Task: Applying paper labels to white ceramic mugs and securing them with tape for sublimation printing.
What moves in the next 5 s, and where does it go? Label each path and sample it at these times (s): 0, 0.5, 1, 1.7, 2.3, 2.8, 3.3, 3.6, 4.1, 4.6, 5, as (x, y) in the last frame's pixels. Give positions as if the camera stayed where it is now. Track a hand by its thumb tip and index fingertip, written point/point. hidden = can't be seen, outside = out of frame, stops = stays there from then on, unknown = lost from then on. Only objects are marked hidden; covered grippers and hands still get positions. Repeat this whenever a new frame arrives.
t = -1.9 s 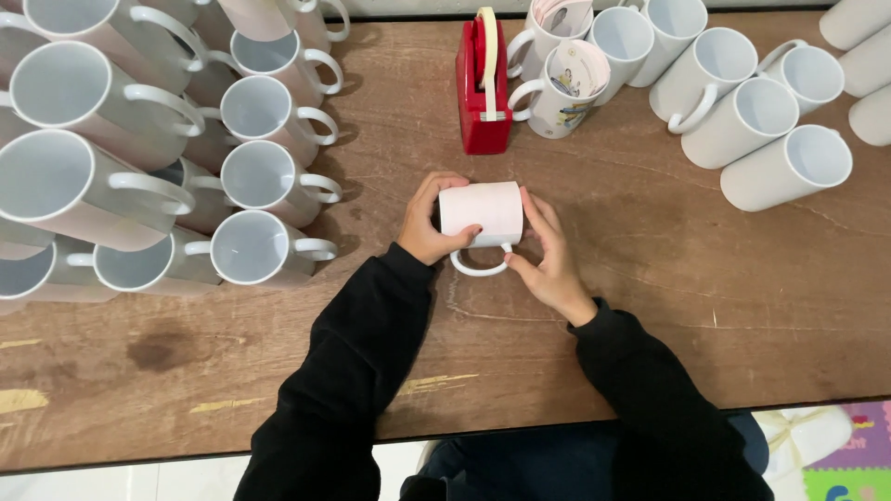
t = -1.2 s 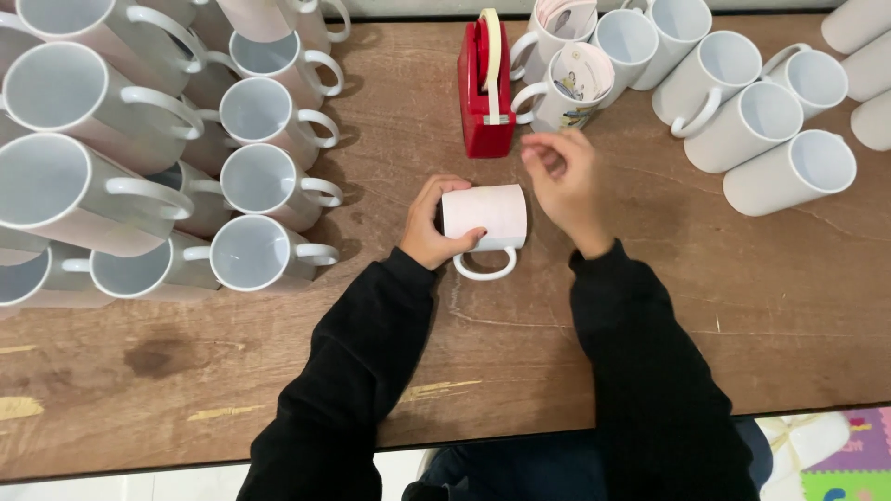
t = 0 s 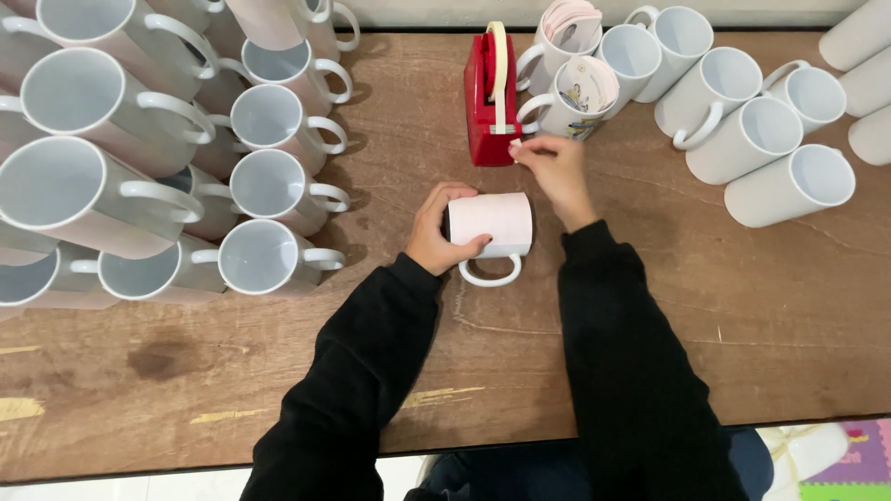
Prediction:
white mug wrapped in pink paper: (490, 225) (488, 225) (491, 226) (490, 225) (490, 228) (490, 229) (486, 230) (485, 230) (492, 230) (468, 225) (342, 139)
small piece of tape: (515, 147) (503, 242) (496, 242) hidden hidden hidden hidden hidden hidden hidden hidden
left hand: (491, 237)/(473, 194) (489, 238)/(472, 196) (490, 239)/(473, 195) (493, 239)/(473, 196) (490, 243)/(474, 199) (491, 243)/(477, 200) (490, 239)/(476, 199) (492, 238)/(479, 198) (493, 244)/(480, 202) (430, 191)/(443, 165) (252, 138)/(221, 117)
right hand: (505, 149)/(513, 147) (503, 241)/(531, 214) (486, 239)/(529, 210) (494, 233)/(542, 197) (488, 243)/(508, 189) (489, 266)/(506, 191) (498, 258)/(480, 166) (491, 275)/(478, 168) (476, 308)/(478, 280) (536, 219)/(527, 239) (387, 118)/(401, 150)

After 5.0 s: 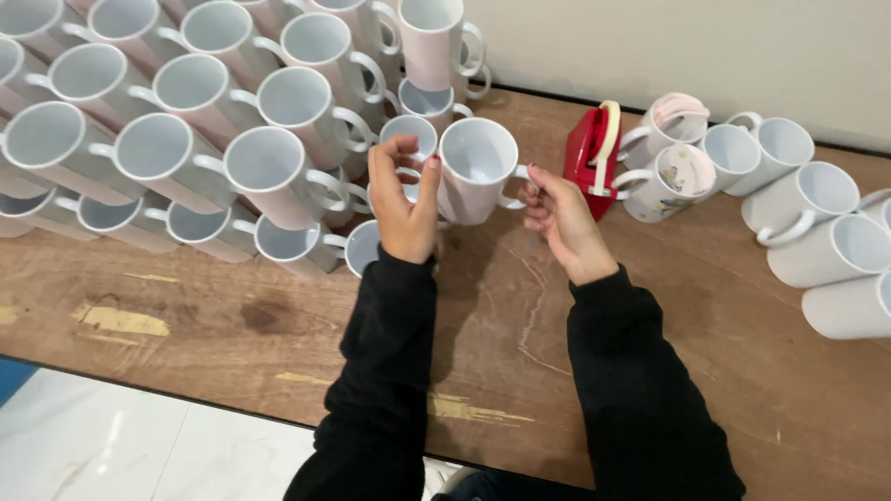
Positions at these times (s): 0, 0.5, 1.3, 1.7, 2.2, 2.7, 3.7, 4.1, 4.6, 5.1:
white mug wrapped in pink paper: (475, 171) (426, 87) stops
white ceramic mug: (855, 306) (855, 306) (855, 306) (855, 306) outside (886, 303) (580, 291) stops
pale pink paper label: hidden hidden hidden hidden hidden hidden hidden hidden (713, 148) (719, 105)
left hand: (434, 159)/(414, 139) (455, 161)/(421, 122) (468, 166)/(428, 117) (644, 261)/(653, 217) outside outside (602, 316)/(570, 312) (605, 318)/(570, 315) (602, 310)/(567, 312) (600, 305)/(575, 309)
right hand: (528, 164)/(531, 192) (469, 77)/(475, 107) (468, 96)/(478, 89) (656, 244)/(656, 236) outside (861, 345)/(884, 354) (588, 338)/(624, 269) (589, 336)/(621, 269) (681, 142)/(697, 149) (691, 114)/(684, 130)

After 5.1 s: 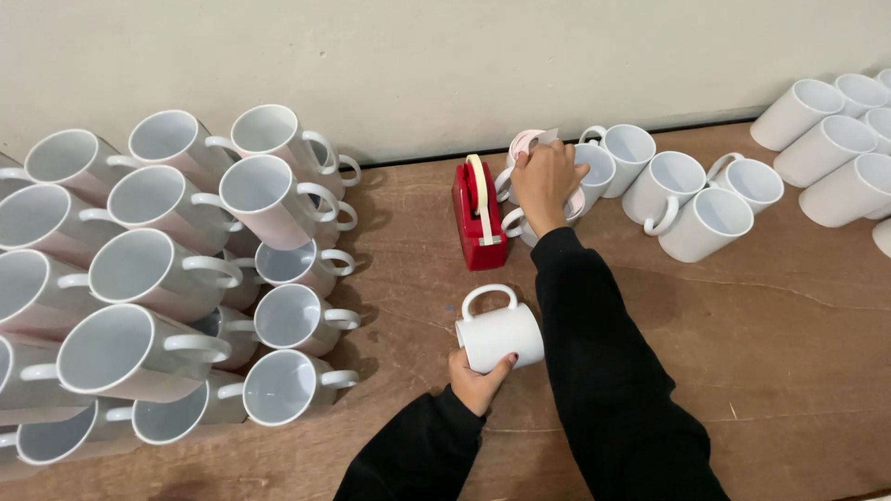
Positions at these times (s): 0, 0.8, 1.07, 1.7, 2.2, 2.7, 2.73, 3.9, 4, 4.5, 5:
pale pink paper label: (544, 141) (497, 347) (506, 348) stops
small piece of tape: hidden hidden hidden hidden hidden hidden hidden (487, 238) (488, 241) (491, 257) (525, 288)
left hand: (513, 355)/(493, 366) (493, 347)/(489, 351) (497, 349)/(490, 357) (515, 371)/(495, 328) stops
right hand: (526, 155)/(526, 169) (499, 347)/(485, 324) (513, 368)/(513, 333) (520, 369)/(517, 328) (550, 329)/(533, 306) (549, 330)/(531, 307) (549, 330)/(531, 307) (486, 238)/(485, 234) (484, 242)/(483, 238) (491, 254)/(493, 255) (526, 286)/(525, 282)

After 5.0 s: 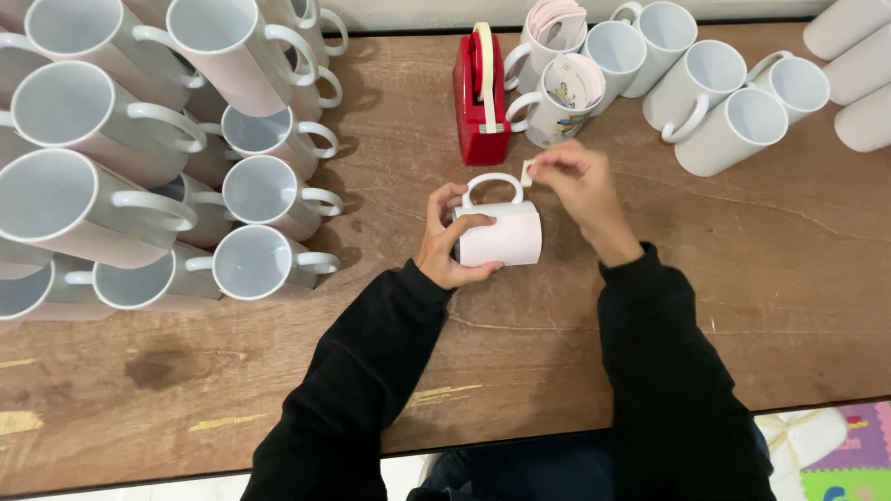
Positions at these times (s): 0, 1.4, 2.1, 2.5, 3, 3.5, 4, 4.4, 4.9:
white ceramic mug: (498, 232) (499, 229) (498, 214) stops
pale pink paper label: (500, 239) (501, 232) (499, 217) stops
small piece of tape: (526, 173) (501, 205) hidden hidden hidden hidden hidden hidden hidden
small piece of tape: hidden hidden hidden hidden (493, 125) (489, 147) (555, 165) (540, 230) (502, 240)
left hand: (503, 265)/(490, 220) (504, 256)/(487, 205) (495, 237)/(481, 244) stops
right hand: (528, 170)/(527, 166) (519, 257)/(518, 205) (528, 252)/(528, 171) (506, 133)/(511, 121) (490, 124)/(493, 123) (486, 141)/(488, 145) (557, 166)/(557, 160) (539, 227)/(541, 224) (505, 232)/(505, 236)

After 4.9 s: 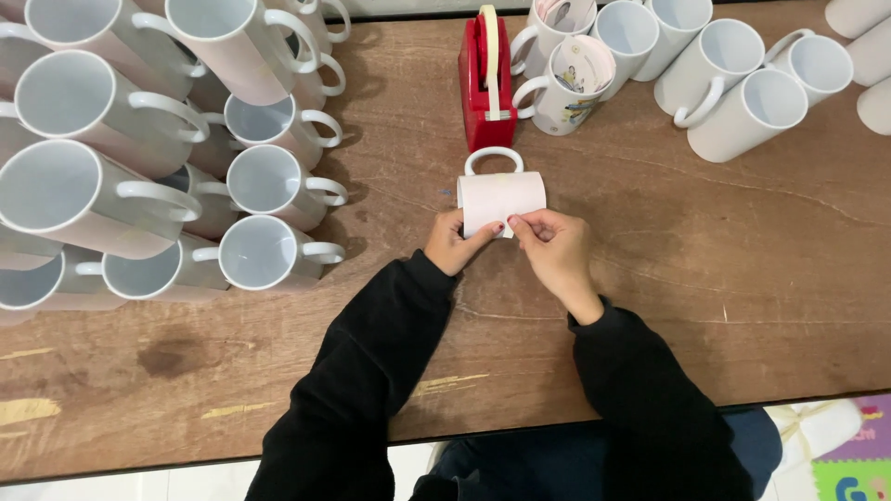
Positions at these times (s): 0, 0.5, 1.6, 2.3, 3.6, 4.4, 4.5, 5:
white ceramic mug: (501, 203) (501, 205) (504, 226) (509, 211) (517, 211) stops
pale pink paper label: (503, 202) (502, 202) (504, 229) (510, 186) (517, 185) (517, 205) stops
left hand: (499, 227)/(487, 233) (500, 228)/(485, 235) (482, 202)/(492, 215) (502, 231)/(498, 216) (468, 214)/(493, 218) (517, 224)/(506, 183) stops
right hand: (511, 220)/(512, 224) (516, 212)/(543, 230) (527, 253)/(533, 182) (553, 234)/(530, 203) (507, 219)/(507, 213) (530, 228)/(546, 168) (539, 231)/(559, 163) (528, 255)/(556, 171)

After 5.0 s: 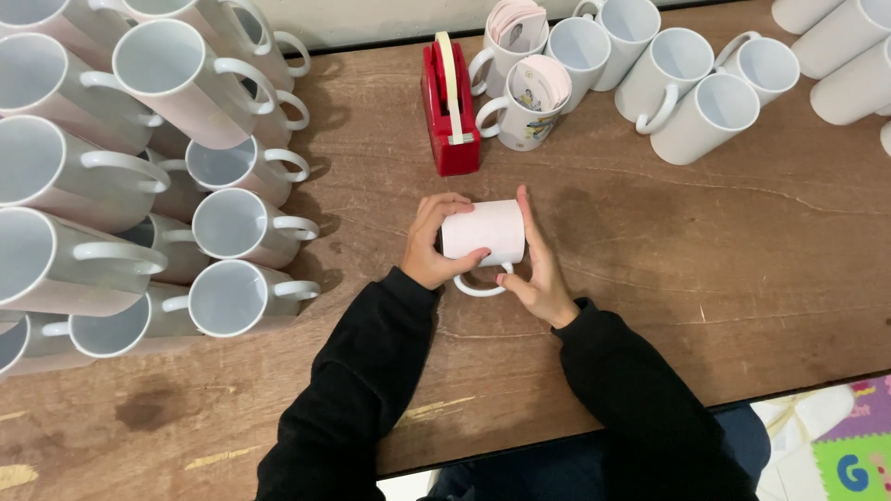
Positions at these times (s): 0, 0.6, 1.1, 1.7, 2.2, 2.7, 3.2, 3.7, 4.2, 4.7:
pale pink paper label: (483, 230) (482, 231) (478, 233) (474, 231) (476, 234) (476, 243) (477, 243) (475, 246) (481, 232) (481, 220)
small piece of tape: hidden hidden hidden (465, 153) (491, 148) (481, 215) (480, 215) (476, 217) hidden hidden
left hand: (490, 250)/(471, 208) (490, 253)/(471, 211) (487, 253)/(469, 211) (483, 250)/(465, 209) (485, 253)/(467, 212) (487, 265)/(468, 223) (487, 267)/(471, 224) (490, 264)/(471, 219) (487, 251)/(469, 209) (472, 231)/(452, 226)
right hand: (499, 278)/(518, 194) (495, 282)/(519, 195) (462, 131)/(468, 127) (463, 148)/(466, 149) (493, 144)/(489, 143) (482, 216)/(483, 213) (483, 218)/(489, 205) (481, 227)/(473, 212) (502, 256)/(505, 208) (501, 244)/(502, 196)

